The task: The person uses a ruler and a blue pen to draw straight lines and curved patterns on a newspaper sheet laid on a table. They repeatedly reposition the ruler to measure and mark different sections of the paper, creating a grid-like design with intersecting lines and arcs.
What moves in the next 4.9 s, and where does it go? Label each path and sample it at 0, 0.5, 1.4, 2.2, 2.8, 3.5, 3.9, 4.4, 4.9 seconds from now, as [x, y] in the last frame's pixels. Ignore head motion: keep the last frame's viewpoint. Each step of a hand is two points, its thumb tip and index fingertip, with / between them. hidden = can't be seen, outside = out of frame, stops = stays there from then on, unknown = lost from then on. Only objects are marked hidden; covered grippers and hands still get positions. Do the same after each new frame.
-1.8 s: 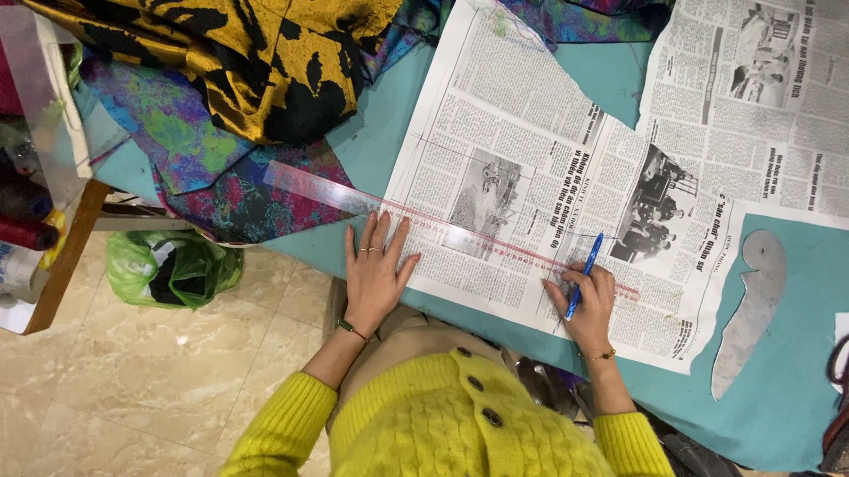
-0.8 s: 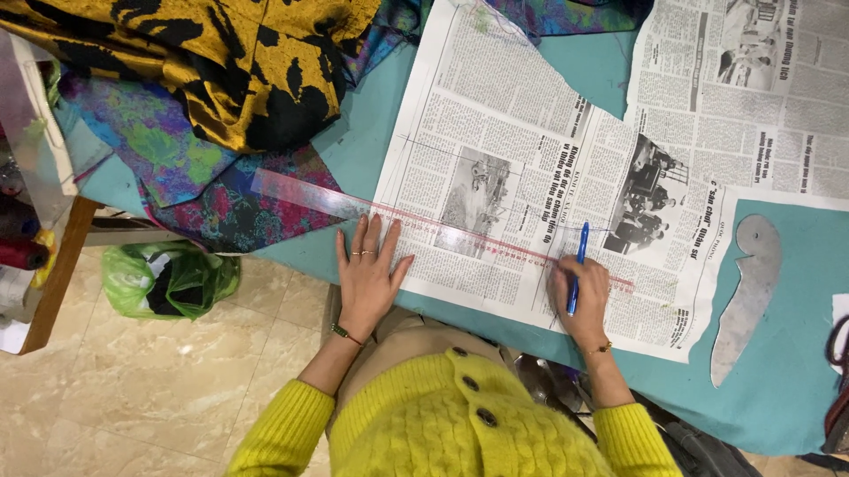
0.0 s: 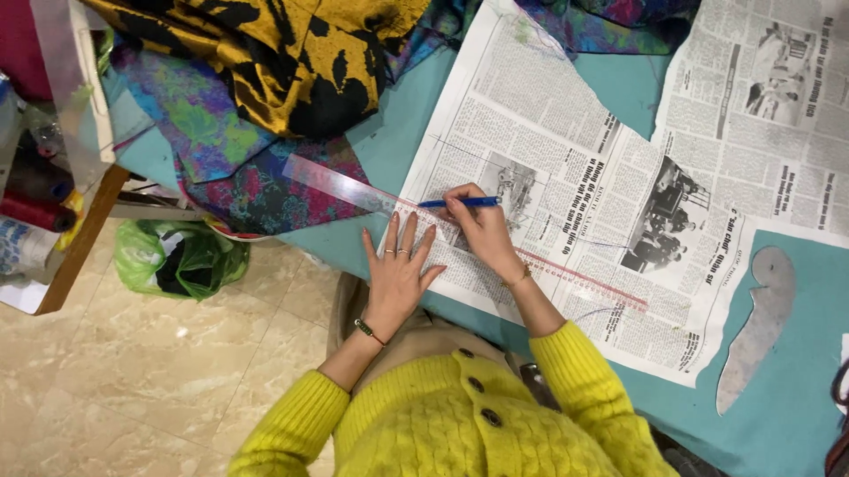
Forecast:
blue pen: [460, 203] [448, 199] [479, 216] [555, 242] [551, 246] [469, 208] [550, 241] [572, 248] [570, 280]
left hand: [446, 265]/[435, 228] [448, 266]/[435, 227] [455, 276]/[447, 232] [457, 285]/[462, 234] [458, 286]/[460, 236] [458, 284]/[458, 237] [457, 286]/[460, 236] [457, 285]/[460, 235] [453, 269]/[445, 233]
right hand: [445, 200]/[439, 197] [433, 196]/[429, 194] [465, 219]/[465, 217] [546, 237]/[540, 238] [541, 241]/[536, 243] [454, 211]/[451, 211] [535, 243]/[534, 245] [567, 247]/[559, 242] [537, 291]/[544, 281]

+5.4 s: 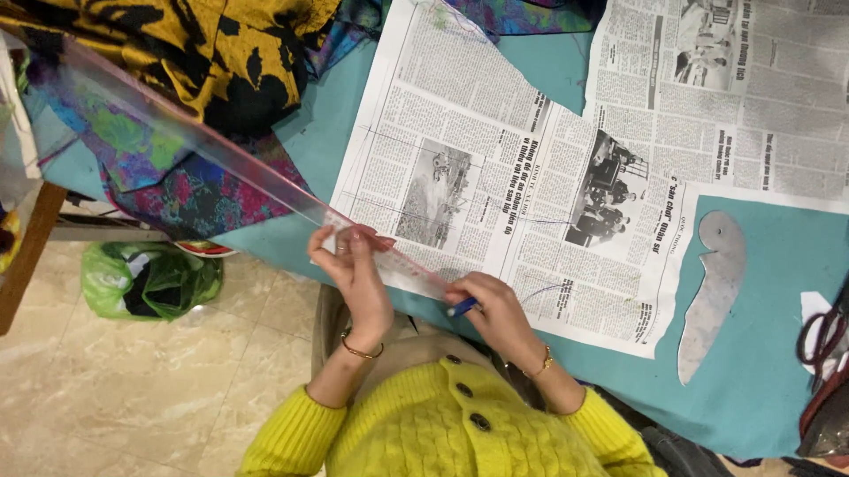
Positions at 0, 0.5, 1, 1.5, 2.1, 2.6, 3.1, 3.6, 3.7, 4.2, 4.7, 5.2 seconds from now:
clear ruler with red markings: [265, 183] [277, 271] [404, 298] [405, 301] [404, 301] [403, 302] [402, 302] [403, 301] [403, 301] [297, 232] [351, 267] [384, 280]
blue pen: [467, 305] [529, 279] [492, 235] [486, 231] [484, 230] [473, 242] [479, 210] [478, 211] [468, 230] [434, 315] [553, 203] [546, 184]
left hand: [351, 235]/[329, 227] [263, 249]/[284, 247] [416, 293]/[411, 265] [415, 293]/[409, 263] [413, 295]/[407, 263] [414, 294]/[408, 263] [414, 293]/[407, 262] [415, 295]/[409, 263] [415, 295]/[409, 263] [275, 211]/[276, 192] [318, 266]/[325, 266] [339, 303]/[332, 305]
right hand: [447, 303]/[447, 296] [544, 267]/[505, 264] [476, 228]/[479, 225] [468, 226]/[471, 223] [465, 223]/[469, 222] [454, 243]/[457, 241] [457, 216]/[459, 216] [458, 216]/[460, 216] [448, 236]/[451, 237] [406, 335]/[421, 328] [512, 225]/[537, 217] [528, 185]/[523, 183]

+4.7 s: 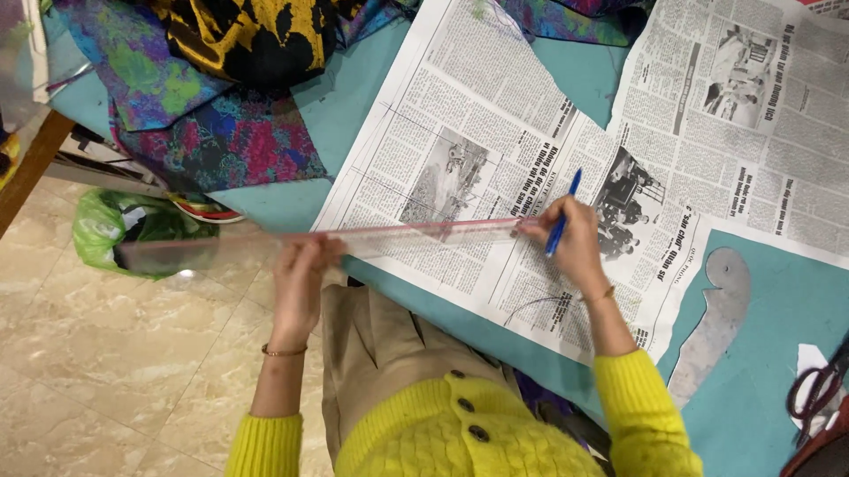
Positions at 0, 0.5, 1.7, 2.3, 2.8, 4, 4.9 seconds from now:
clear ruler with red markings: [349, 245] [380, 265] [372, 277] [374, 279] [375, 281] [369, 271] [367, 254]
blue pen: [562, 213] [558, 192] [546, 190] [549, 190] [548, 192] [539, 202] [529, 210]
left hand: [316, 239]/[323, 240] [330, 282]/[322, 283] [338, 290]/[313, 277] [338, 294]/[317, 283] [341, 295]/[319, 285] [339, 279]/[314, 270] [331, 258]/[312, 245]
right hand: [517, 229]/[544, 224] [540, 191]/[536, 188] [526, 189]/[533, 196] [531, 190]/[537, 197] [529, 192]/[534, 201] [522, 206]/[523, 210] [515, 210]/[514, 215]

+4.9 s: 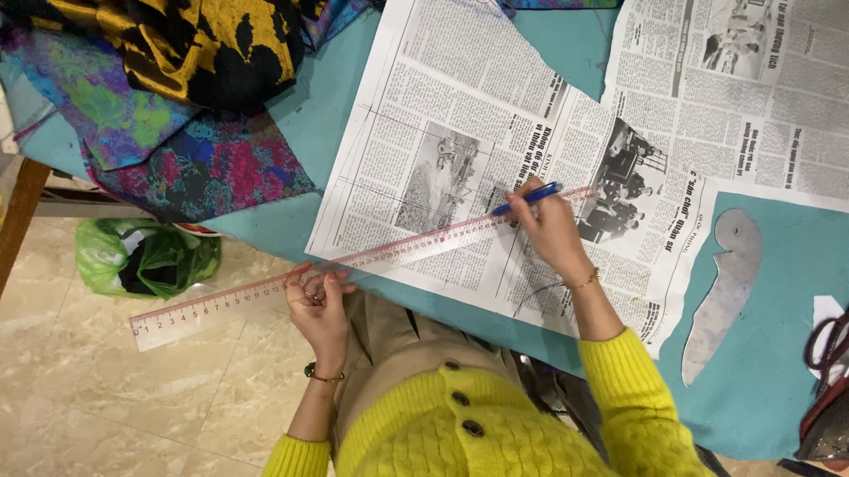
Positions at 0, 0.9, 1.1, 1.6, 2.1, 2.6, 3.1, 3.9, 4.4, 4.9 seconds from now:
clear ruler with red markings: [366, 264] [361, 252] [362, 250] [362, 245] [359, 241] [356, 236] [354, 232] [327, 227] [300, 219] [274, 194]
blue pen: [527, 199] [524, 207] [506, 212] [516, 210] [498, 215] [487, 218] [490, 216] [428, 269] [487, 255] [482, 229]
left hand: [331, 273]/[309, 263] [325, 258]/[313, 256] [326, 254]/[311, 251] [323, 250]/[306, 250] [321, 243]/[301, 245] [318, 235]/[299, 235] [317, 228]/[300, 229] [273, 223]/[265, 214] [240, 214]/[229, 209] [234, 198]/[221, 186]
right hand: [511, 201]/[511, 205] [504, 204]/[509, 210] [486, 212]/[490, 217] [496, 207]/[499, 214] [481, 213]/[482, 220] [470, 217]/[472, 225] [472, 209]/[475, 218] [414, 266]/[407, 252] [478, 246]/[470, 244] [475, 219]/[472, 218]

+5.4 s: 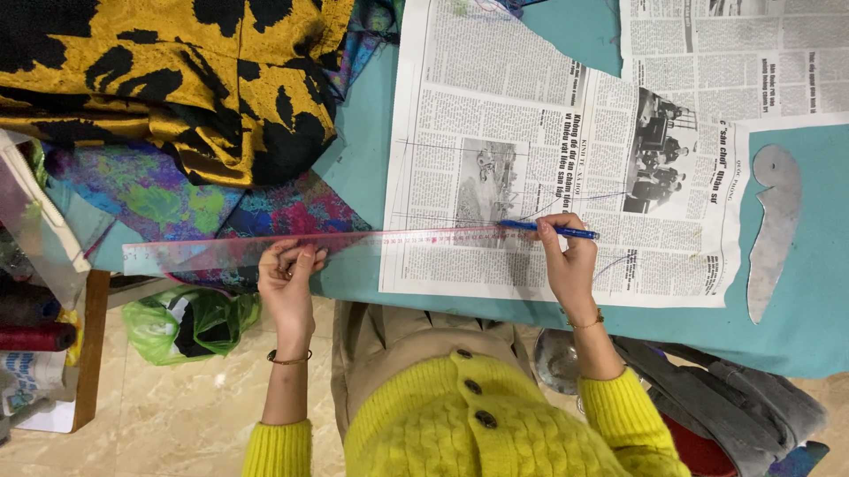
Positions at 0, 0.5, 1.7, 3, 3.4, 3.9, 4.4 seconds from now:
clear ruler with red markings: [345, 244] [347, 242] [349, 261] [244, 249] [111, 268] [367, 300] [444, 251]
blue pen: [548, 229] [540, 228] [541, 217] [471, 268] [486, 261] [503, 264] [561, 228]
left hand: [308, 249]/[294, 243] [306, 243]/[296, 238] [313, 271]/[299, 267] [281, 259]/[291, 251] [111, 270]/[145, 269] [388, 295]/[387, 282] [402, 261]/[375, 252]
right hand: [542, 223]/[537, 225] [533, 223]/[530, 225] [530, 210]/[529, 217] [449, 284]/[461, 283] [478, 270]/[470, 261] [483, 280]/[475, 272] [514, 250]/[546, 248]

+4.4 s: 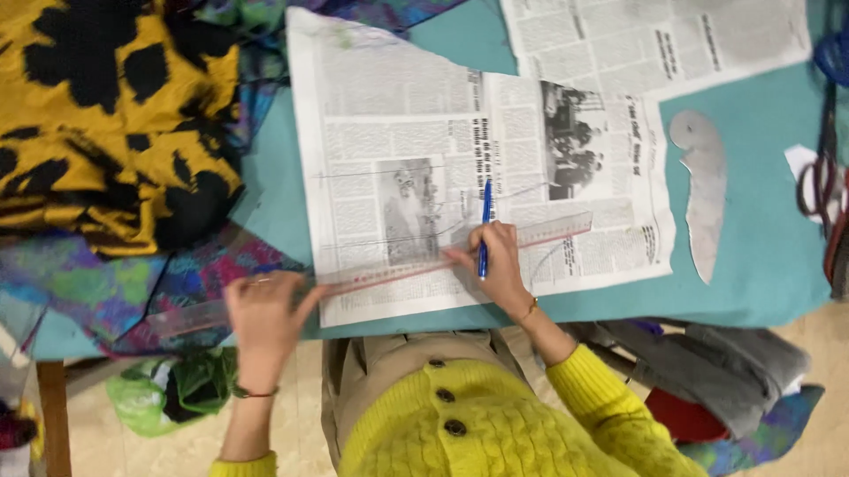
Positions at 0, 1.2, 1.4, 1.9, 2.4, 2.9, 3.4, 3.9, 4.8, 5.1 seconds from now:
clear ruler with red markings: [373, 274] [364, 250] [361, 249] [366, 247] [363, 251] [354, 252] [365, 295] [336, 310] [328, 326] [331, 326]
blue pen: [484, 229] [506, 228] [496, 231] [406, 260] [390, 265] [413, 256] [431, 240] [401, 235] [377, 239] [375, 239]
left hand: [332, 292]/[304, 288] [284, 252]/[254, 256] [281, 255]/[250, 259] [295, 254]/[259, 252] [294, 255]/[256, 253] [282, 264]/[250, 263] [285, 327]/[266, 342] [339, 323]/[331, 315] [338, 331]/[326, 303] [340, 329]/[329, 301]
right hand: [445, 259]/[475, 251] [465, 247]/[483, 233] [482, 249]/[484, 222] [389, 259]/[392, 256] [371, 262]/[377, 261] [390, 254]/[384, 250] [401, 255]/[427, 251] [395, 244]/[387, 211] [356, 243]/[354, 241] [355, 242]/[353, 241]

